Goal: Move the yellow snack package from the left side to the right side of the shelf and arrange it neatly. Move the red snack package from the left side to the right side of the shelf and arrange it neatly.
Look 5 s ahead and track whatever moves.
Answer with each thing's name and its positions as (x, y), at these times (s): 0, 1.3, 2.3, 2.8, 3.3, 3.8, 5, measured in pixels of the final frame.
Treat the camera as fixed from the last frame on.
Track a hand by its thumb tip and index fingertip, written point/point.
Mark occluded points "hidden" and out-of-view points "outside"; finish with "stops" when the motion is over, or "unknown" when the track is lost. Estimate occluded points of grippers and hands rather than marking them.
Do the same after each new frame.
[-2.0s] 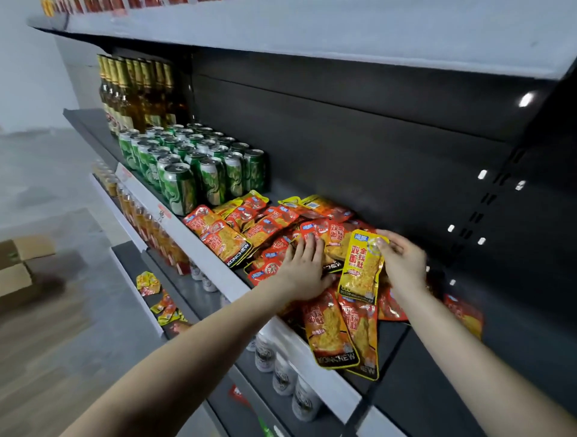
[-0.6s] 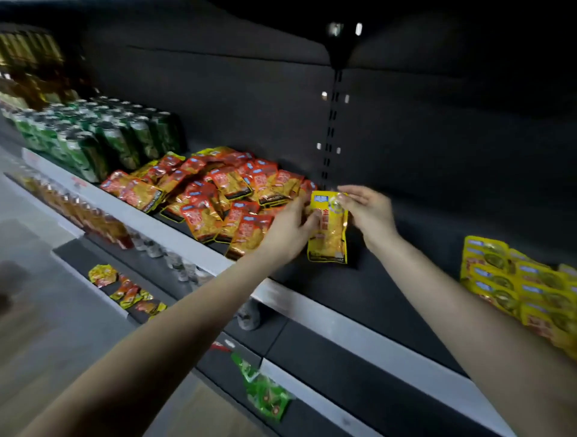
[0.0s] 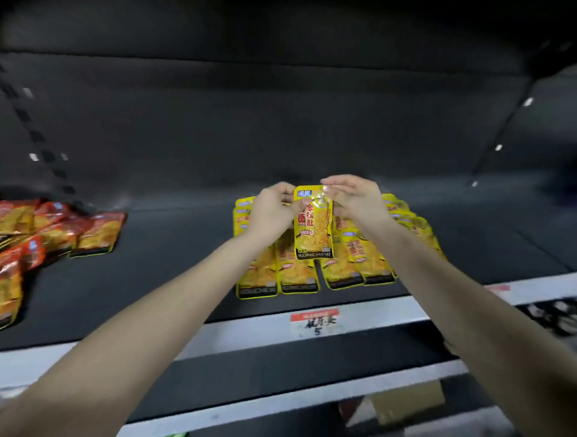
yellow snack packet: (313, 222) (429, 253) hidden hidden hidden hidden (429, 252)
red snack packet: outside outside outside outside outside (34, 279) (172, 230)
red snack packet: (1, 298) (1, 298) (1, 298) (11, 292) (23, 288) (86, 257) (213, 227)
left hand: (305, 198)/(302, 197) (412, 229)/(401, 218) (99, 242)/(111, 211) outside outside (13, 240)/(8, 238) (182, 250)/(184, 225)
right hand: (323, 189)/(320, 184) (446, 248)/(440, 243) (136, 227)/(127, 217) outside outside/(9, 239) (76, 237)/(65, 218) (207, 252)/(201, 234)

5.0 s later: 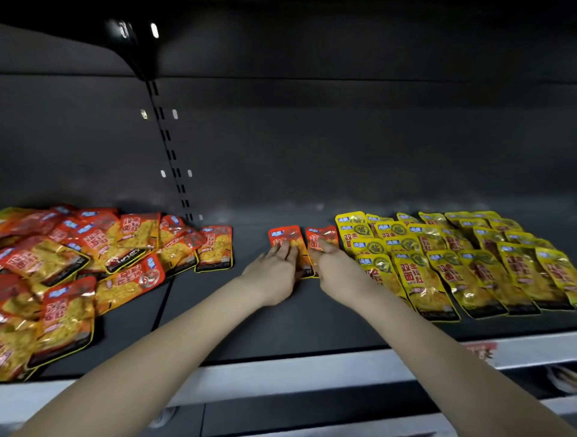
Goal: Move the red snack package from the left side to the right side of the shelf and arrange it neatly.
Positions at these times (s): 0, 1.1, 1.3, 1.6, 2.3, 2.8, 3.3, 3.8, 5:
red snack packet: (288, 247) (303, 231) (303, 231) (303, 231) (304, 238) (304, 238) (304, 238) (304, 238) hidden
red snack packet: (322, 243) (334, 230) (333, 230) (332, 229) (335, 235) (335, 235) (335, 235) hidden hidden
red snack packet: (43, 261) (43, 261) (43, 261) (43, 261) (43, 261) (43, 261) (43, 261) (37, 256) (169, 228)
red snack packet: hidden hidden hidden hidden hidden hidden hidden (95, 239) (230, 201)
left hand: (300, 268)/(294, 241) (311, 254)/(311, 225) (310, 256)/(310, 226) (310, 256)/(310, 223) (384, 318)/(374, 269) (330, 290)/(317, 259) (88, 298)/(92, 270) (39, 274)/(21, 259) (156, 221)/(143, 195)
right hand: (322, 270)/(310, 251) (331, 256)/(325, 230) (329, 254)/(324, 226) (328, 253)/(320, 228) (361, 262)/(354, 242) (302, 251)/(294, 238) (113, 278)/(116, 256) (75, 264)/(90, 255) (243, 189)/(237, 183)

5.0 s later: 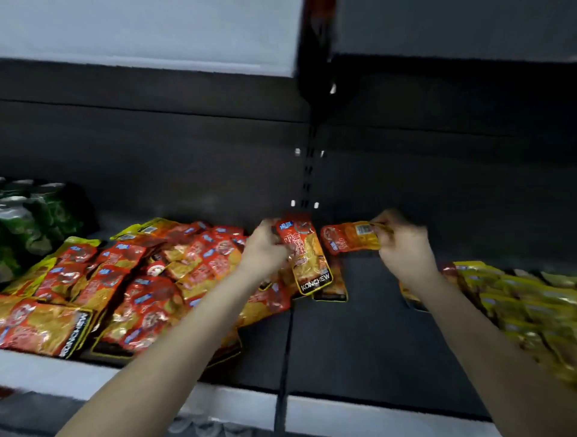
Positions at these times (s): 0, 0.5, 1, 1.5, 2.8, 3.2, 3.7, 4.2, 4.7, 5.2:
red snack packet: (305, 255) (412, 276) (425, 285) (418, 278) stops
red snack packet: (353, 236) (446, 283) (454, 285) stops
red snack packet: (218, 323) (218, 323) (218, 323) (218, 323) (219, 330) (287, 294) (426, 309) (433, 308) (443, 323) (442, 330)
red snack packet: hidden (235, 269) (235, 269) (235, 269) (233, 256) (312, 252) (465, 294) (466, 308) stops
left hand: (293, 247)/(285, 222) (401, 265)/(405, 251) (405, 274)/(400, 253) (369, 280)/(384, 261) (225, 302)/(213, 282) (281, 250)/(281, 253) (405, 262)/(415, 268) (424, 273)/(426, 268) (425, 285)/(432, 270) (435, 287)/(434, 280)
right hand: (380, 228)/(373, 222) (480, 303)/(460, 288) (473, 327)/(454, 312) (447, 312)/(428, 273) (235, 271)/(245, 244) (319, 260)/(323, 246) (495, 305)/(492, 270) (494, 335)/(478, 320) (489, 333)/(471, 296) (471, 336)/(462, 298)

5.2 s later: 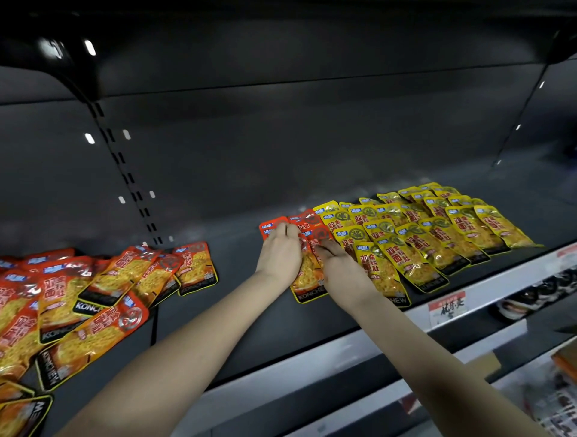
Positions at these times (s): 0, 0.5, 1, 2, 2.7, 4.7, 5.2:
red snack packet: (306, 273) (303, 274) (299, 275) hidden hidden hidden (315, 282)
red snack packet: (92, 342) (92, 342) (92, 342) (86, 338) (151, 271) (337, 288) (345, 273)
left hand: (293, 238)/(293, 231) (301, 254)/(288, 227) (307, 274)/(295, 235) (93, 353)/(67, 313) (127, 271)/(122, 260) (333, 308)/(333, 231) (330, 307)/(301, 243)
right hand: (326, 269)/(315, 239) (309, 266)/(303, 240) (309, 271)/(302, 248) (103, 334)/(71, 303) (184, 254)/(173, 223) (333, 278)/(313, 254) (337, 267)/(316, 242)

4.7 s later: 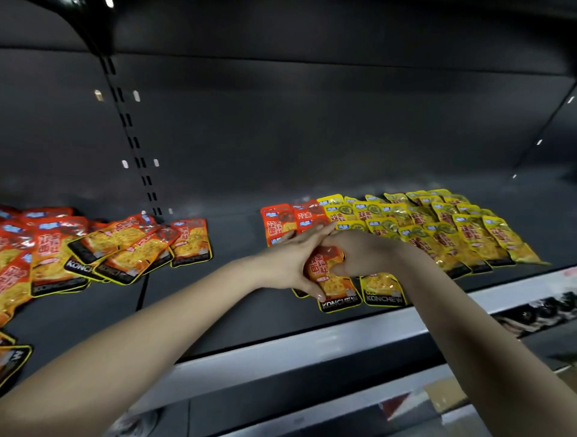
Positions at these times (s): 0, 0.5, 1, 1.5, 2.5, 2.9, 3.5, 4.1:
red snack packet: hidden (310, 268) (294, 267) (276, 261) (276, 261) hidden hidden hidden
red snack packet: (332, 278) (342, 263) (327, 261) (327, 261) hidden hidden hidden hidden
red snack packet: (110, 240) (110, 240) (110, 240) (110, 238) (166, 215) (289, 273) (307, 284) hidden
red snack packet: (137, 255) (137, 255) (137, 255) (154, 241) (217, 223) (335, 276) (349, 283) hidden
left hand: (325, 298)/(335, 221) (322, 297)/(300, 230) (301, 261)/(288, 214) (153, 246)/(122, 220) (200, 200)/(189, 196) (293, 248)/(290, 248) (297, 261)/(286, 241) (126, 247)/(125, 227)
right hand: (329, 268)/(312, 243) (335, 259)/(316, 231) (298, 239)/(280, 210) (172, 240)/(181, 220) (222, 195)/(216, 163) (333, 241)/(315, 222) (349, 242)/(327, 231) (177, 226)/(158, 220)

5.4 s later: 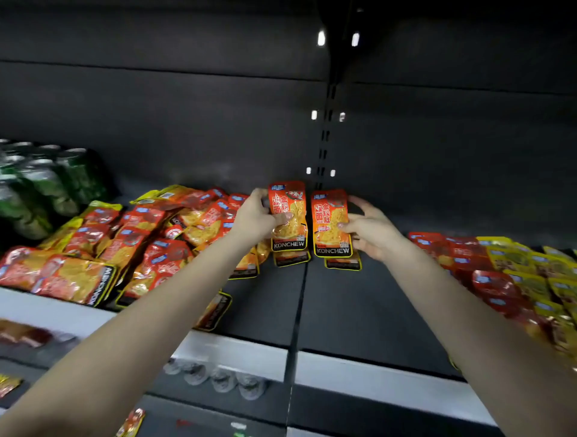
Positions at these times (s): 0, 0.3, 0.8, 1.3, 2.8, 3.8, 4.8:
red snack packet: (288, 216) (385, 237) (365, 248) (370, 251) hidden hidden hidden
red snack packet: (331, 223) (427, 230) (397, 249) (393, 248) (399, 251) hidden hidden
red snack packet: hidden (277, 238) (277, 238) (277, 238) (277, 226) (382, 266) (360, 283)
red snack packet: (343, 259) (343, 259) (343, 259) (343, 259) (312, 249) (425, 280) hidden
left hand: (294, 212)/(274, 196) (384, 235)/(367, 216) (366, 242)/(352, 228) (371, 268)/(372, 236) (283, 232)/(262, 203) (380, 244)/(380, 238) (255, 228)/(252, 217)
right hand: (338, 231)/(345, 200) (431, 232)/(453, 207) (412, 250)/(412, 217) (383, 268)/(380, 250) (312, 231)/(326, 207) (444, 266)/(439, 238) (312, 233)/(305, 210)

